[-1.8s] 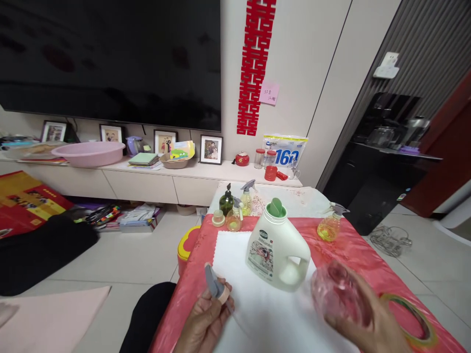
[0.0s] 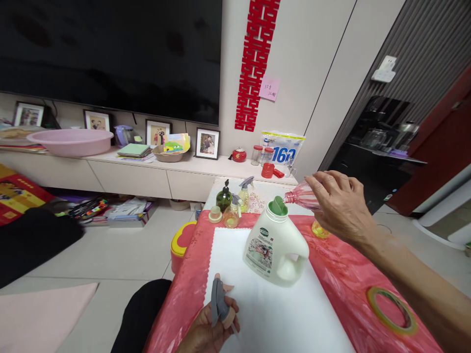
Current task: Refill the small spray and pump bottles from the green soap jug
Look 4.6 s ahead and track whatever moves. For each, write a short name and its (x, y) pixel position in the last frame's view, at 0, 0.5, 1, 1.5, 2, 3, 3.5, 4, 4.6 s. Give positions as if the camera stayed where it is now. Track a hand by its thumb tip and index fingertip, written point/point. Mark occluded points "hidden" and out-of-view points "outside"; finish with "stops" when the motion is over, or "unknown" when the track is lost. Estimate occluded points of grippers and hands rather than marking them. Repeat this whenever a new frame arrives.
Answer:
pink clear spray bottle: (306, 195) (308, 193) (309, 192) (307, 192) (300, 192) (333, 226) (285, 316) (260, 329) (256, 335)
grey spray head with pink trigger: (219, 302) (220, 303) (220, 304) (220, 304) (220, 304) (208, 276) (195, 273) (224, 293) (227, 294)
left hand: (225, 320)/(229, 303) (227, 319)/(230, 301) (225, 322)/(230, 300) (228, 320)/(229, 295) (228, 321)/(229, 300) (216, 290)/(215, 277) (204, 278)/(201, 269) (238, 308)/(233, 290) (241, 313)/(239, 296)
right hand: (322, 203)/(308, 180) (327, 198)/(311, 176) (329, 192)/(312, 174) (327, 192)/(309, 174) (317, 189)/(299, 177) (317, 240)/(320, 203) (289, 331)/(282, 291) (258, 350)/(260, 295) outside/(256, 300)

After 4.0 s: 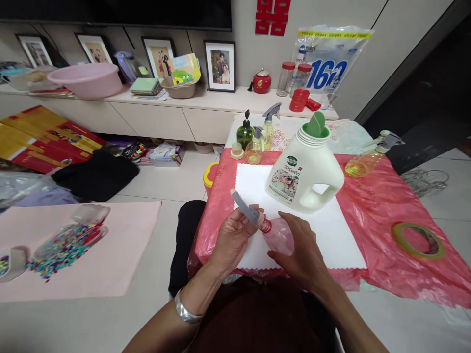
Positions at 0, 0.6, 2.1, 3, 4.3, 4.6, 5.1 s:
pink clear spray bottle: (279, 236) (275, 239) (270, 241) (270, 244) (267, 254) (270, 255) (246, 199)
grey spray head with pink trigger: (247, 209) (251, 210) (254, 209) (261, 215) (259, 225) (266, 228) (234, 173)
left hand: (261, 220)/(256, 208) (263, 224)/(261, 213) (265, 229)/(258, 214) (266, 228)/(262, 215) (268, 235)/(268, 225) (273, 236)/(274, 226) (243, 186)/(242, 175)
right hand: (276, 247)/(281, 215) (271, 250)/(276, 218) (260, 252)/(269, 217) (262, 256)/(265, 219) (262, 273)/(257, 226) (267, 274)/(261, 224) (299, 244)/(296, 219)

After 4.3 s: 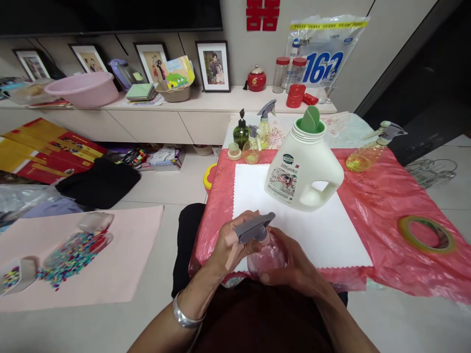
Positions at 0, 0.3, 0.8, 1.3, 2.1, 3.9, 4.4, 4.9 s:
pink clear spray bottle: (266, 258) (269, 258) (242, 201) (246, 172) stops
grey spray head with pink trigger: (252, 229) (260, 233) (225, 175) (240, 148) stops
yellow ribbed spray bottle: (363, 158) (363, 158) (363, 158) (363, 158) (362, 158) hidden hidden (346, 230)
grey spray head with pale green trigger: (391, 131) (391, 131) (391, 131) (391, 131) (387, 135) (282, 243) (231, 210) (202, 191)
left hand: (264, 239)/(265, 227) (270, 240)/(271, 229) (238, 188)/(237, 177) (244, 160)/(240, 155) (236, 189)/(223, 174) (296, 277)/(286, 243) unknown
right hand: (260, 278)/(255, 229) (266, 279)/(259, 227) (299, 245)/(295, 219) (363, 194)/(374, 187) (363, 152)/(368, 151) unknown

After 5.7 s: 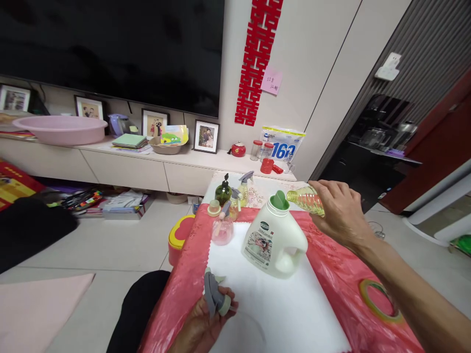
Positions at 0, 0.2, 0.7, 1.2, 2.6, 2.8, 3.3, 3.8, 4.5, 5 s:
yellow ribbed spray bottle: (308, 199) (307, 197) (306, 193) (305, 192) (317, 198) (328, 260) (278, 321) (254, 319) (247, 326) (244, 332)
grey spray head with pale green trigger: (215, 294) (215, 294) (216, 294) (216, 294) (210, 284) (199, 271) (191, 268) (222, 279) stops
left hand: (215, 312)/(224, 291) (215, 312)/(224, 291) (216, 311)/(226, 291) (217, 309)/(224, 291) (212, 295)/(216, 280) (204, 277)/(204, 270) (197, 272)/(194, 259) (234, 299)/(230, 282) (234, 307)/(233, 286) (232, 307)/(229, 288)
right hand: (319, 208)/(310, 186) (321, 204)/(309, 183) (326, 198)/(310, 179) (326, 192)/(308, 176) (324, 204)/(321, 181) (311, 272)/(313, 228) (280, 341)/(275, 292) (250, 343)/(253, 285) outside/(242, 290) outside/(239, 292)

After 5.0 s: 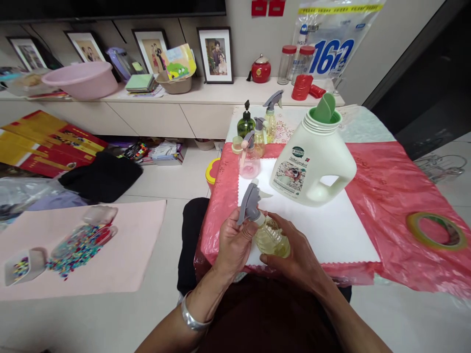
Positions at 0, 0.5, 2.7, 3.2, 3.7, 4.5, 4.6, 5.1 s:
yellow ribbed spray bottle: (272, 239) (271, 241) hidden hidden (278, 145) stops
grey spray head with pale green trigger: (250, 204) (253, 208) hidden hidden (283, 118) stops
pale green soap jug: (313, 158) (313, 158) (313, 158) (313, 158) (313, 158) (354, 171) (361, 176) (359, 187)
left hand: (259, 223)/(257, 209) (263, 224)/(260, 210) (251, 217)/(259, 210) (250, 219)/(257, 214) (252, 217)/(259, 212) (254, 216)/(260, 212) (254, 216)/(260, 213) (248, 222)/(259, 219)

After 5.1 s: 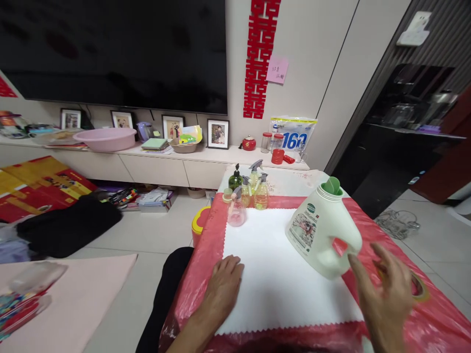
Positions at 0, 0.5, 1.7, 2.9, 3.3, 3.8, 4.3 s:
pink clear spray bottle: (237, 214) (237, 214) (237, 214) (237, 214) (237, 214) (237, 214) (245, 230)
grey spray head with pink trigger: (237, 194) (237, 194) (237, 194) (237, 194) (237, 194) (237, 193) (244, 208)
left hand: (233, 274)/(244, 270) (233, 263)/(239, 274) (236, 263)/(235, 294) (237, 268)/(237, 299) (230, 263)/(231, 297) (234, 220)/(222, 198) (254, 231)/(244, 212)
right hand: (349, 250)/(371, 238) (269, 269)/(265, 292) (269, 268)/(270, 295) (261, 270)/(262, 297) (266, 278)/(268, 310) (289, 276)/(294, 310) (289, 265)/(288, 288)

